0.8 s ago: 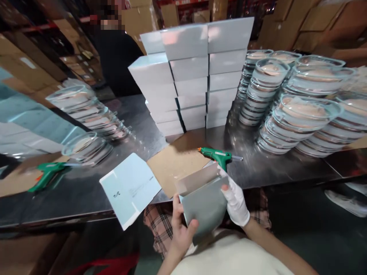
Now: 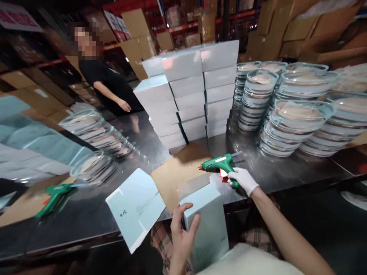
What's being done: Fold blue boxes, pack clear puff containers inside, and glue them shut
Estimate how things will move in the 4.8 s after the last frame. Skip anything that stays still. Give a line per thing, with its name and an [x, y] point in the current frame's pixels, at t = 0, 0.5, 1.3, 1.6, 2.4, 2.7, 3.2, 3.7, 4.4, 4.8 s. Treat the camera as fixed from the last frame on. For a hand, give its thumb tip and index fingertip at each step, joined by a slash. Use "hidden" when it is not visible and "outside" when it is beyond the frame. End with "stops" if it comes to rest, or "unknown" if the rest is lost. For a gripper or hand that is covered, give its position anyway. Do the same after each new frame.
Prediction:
light blue folding box: [205, 225] [211, 219] [209, 220] [212, 218] [206, 220] [196, 186] [193, 195] [190, 204] [205, 193] [203, 195]
clear oval puff container: [301, 115] [301, 115] [301, 115] [301, 115] [301, 115] [301, 115] [299, 115] [292, 120] [224, 161] [199, 188]
left hand: [195, 213]/[190, 207] [203, 203]/[199, 197] [193, 208]/[188, 203] [194, 210]/[189, 204] [178, 206]/[178, 204] [161, 203]/[156, 199] unknown

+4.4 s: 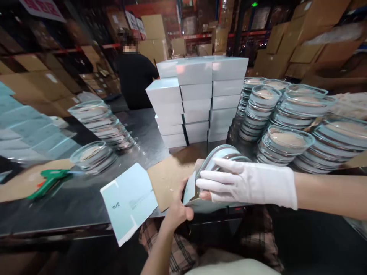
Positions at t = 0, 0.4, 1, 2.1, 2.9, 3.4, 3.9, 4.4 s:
light blue folding box: [201, 195] [198, 197] [193, 195] [203, 223] [200, 215] [204, 217] [198, 219] [199, 225]
clear oval puff container: [222, 164] [194, 190] hidden hidden hidden hidden hidden hidden
left hand: [192, 211]/[191, 177] [181, 217]/[180, 190] [182, 208]/[173, 199] [199, 204]/[194, 198] [191, 205]/[185, 200] [189, 205]/[182, 198] [177, 207]/[180, 201] [179, 211]/[184, 207]
right hand: [222, 186]/[205, 190] [232, 190]/[228, 166] [208, 180]/[216, 166] unknown

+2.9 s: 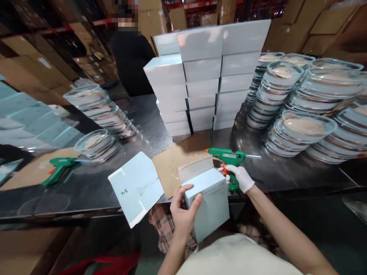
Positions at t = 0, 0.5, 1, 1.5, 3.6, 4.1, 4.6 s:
light blue folding box: [208, 203] [212, 206] [206, 208] [207, 214] [164, 49] [159, 47] [159, 47]
left hand: [199, 194]/[192, 189] [196, 194]/[189, 186] [185, 197]/[188, 190] [187, 200]/[192, 196] [151, 33]/[152, 45] [169, 178]/[167, 175] [186, 195]/[180, 179]
right hand: [225, 166]/[223, 172] [215, 170]/[210, 165] [219, 200]/[207, 188] [222, 209]/[204, 194] unknown

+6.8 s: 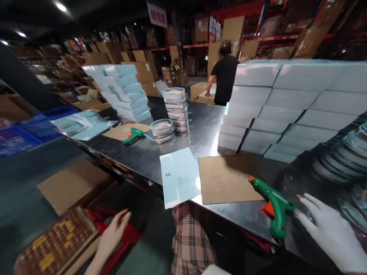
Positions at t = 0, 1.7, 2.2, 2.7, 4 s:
short stack of clear puff containers: [357, 206] [357, 206] [361, 217] outside outside

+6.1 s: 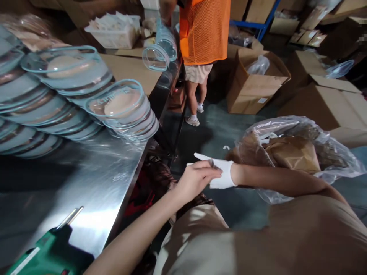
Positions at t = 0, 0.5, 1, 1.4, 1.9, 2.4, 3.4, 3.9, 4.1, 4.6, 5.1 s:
left hand: [224, 173]/[227, 174] [155, 143]/[156, 143] [198, 178]/[206, 175] [190, 176]/[194, 164] [184, 169]/[185, 169] [191, 170]/[188, 176] [193, 175]/[197, 175] [169, 170]/[173, 180] [184, 170]/[185, 184] [200, 171]/[203, 162] [155, 247]/[162, 239]
right hand: [197, 170]/[199, 172] [210, 187]/[200, 182] [194, 187]/[185, 179] [195, 178]/[188, 166] [201, 178]/[196, 163] [193, 175]/[191, 171] unknown

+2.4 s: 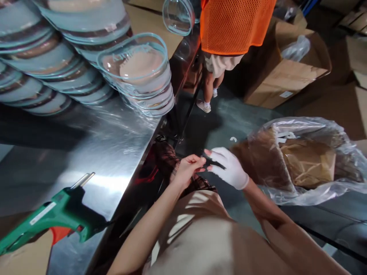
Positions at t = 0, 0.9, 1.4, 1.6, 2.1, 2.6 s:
left hand: [207, 158]/[201, 164] [206, 164]/[210, 163] [184, 154]/[184, 164] [199, 157]/[196, 170] [216, 161]/[217, 152] [165, 225]/[170, 218]

